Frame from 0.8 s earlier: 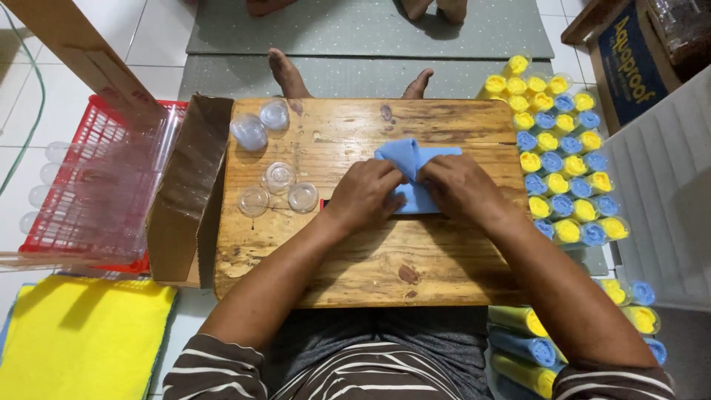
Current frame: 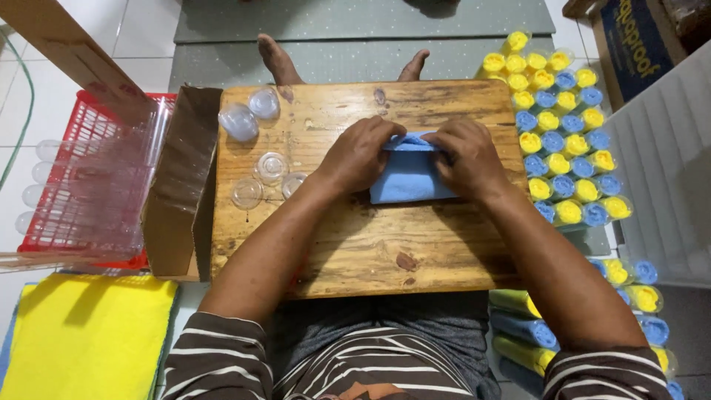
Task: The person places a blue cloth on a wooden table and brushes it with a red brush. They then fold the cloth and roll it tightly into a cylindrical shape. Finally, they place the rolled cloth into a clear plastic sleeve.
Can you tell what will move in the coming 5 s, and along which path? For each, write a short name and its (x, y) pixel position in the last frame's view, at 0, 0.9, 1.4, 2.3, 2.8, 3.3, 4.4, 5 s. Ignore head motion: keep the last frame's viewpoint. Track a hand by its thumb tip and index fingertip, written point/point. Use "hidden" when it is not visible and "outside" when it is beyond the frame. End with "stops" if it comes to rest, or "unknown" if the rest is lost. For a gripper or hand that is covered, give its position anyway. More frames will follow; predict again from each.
clear plastic tube sleeve: hidden hidden hidden hidden (150, 210) (338, 184) (335, 189) (335, 189)
left hand: (386, 152)/(400, 139) (388, 207)/(388, 180) (380, 225)/(375, 194) (118, 219)/(148, 219) (109, 223)/(119, 204) (340, 188)/(335, 145) (374, 170)/(379, 174) (384, 204)/(385, 175)
right hand: (435, 156)/(426, 142) (432, 202)/(426, 177) (434, 168)/(430, 164) (189, 219)/(196, 217) (132, 238)/(113, 240) (333, 252)/(322, 237) (419, 178)/(415, 172) (418, 200)/(414, 177)

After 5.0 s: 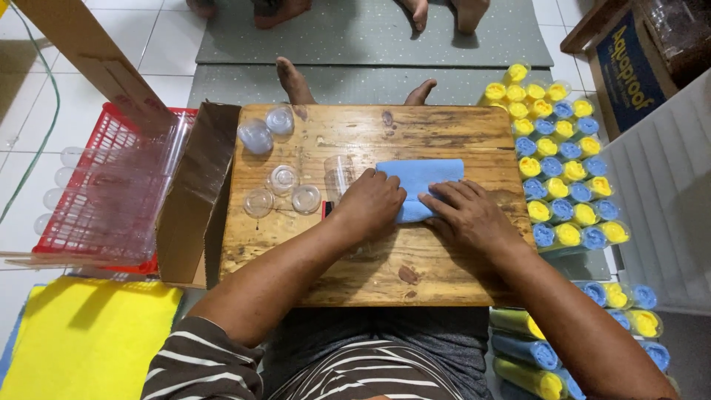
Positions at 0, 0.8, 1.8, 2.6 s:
left hand: (390, 224)/(392, 196) (386, 198)/(400, 186) (392, 207)/(393, 186) (394, 196)/(393, 177)
right hand: (424, 219)/(420, 197) (436, 199)/(431, 188) (438, 185)/(438, 182) (406, 203)/(410, 177)

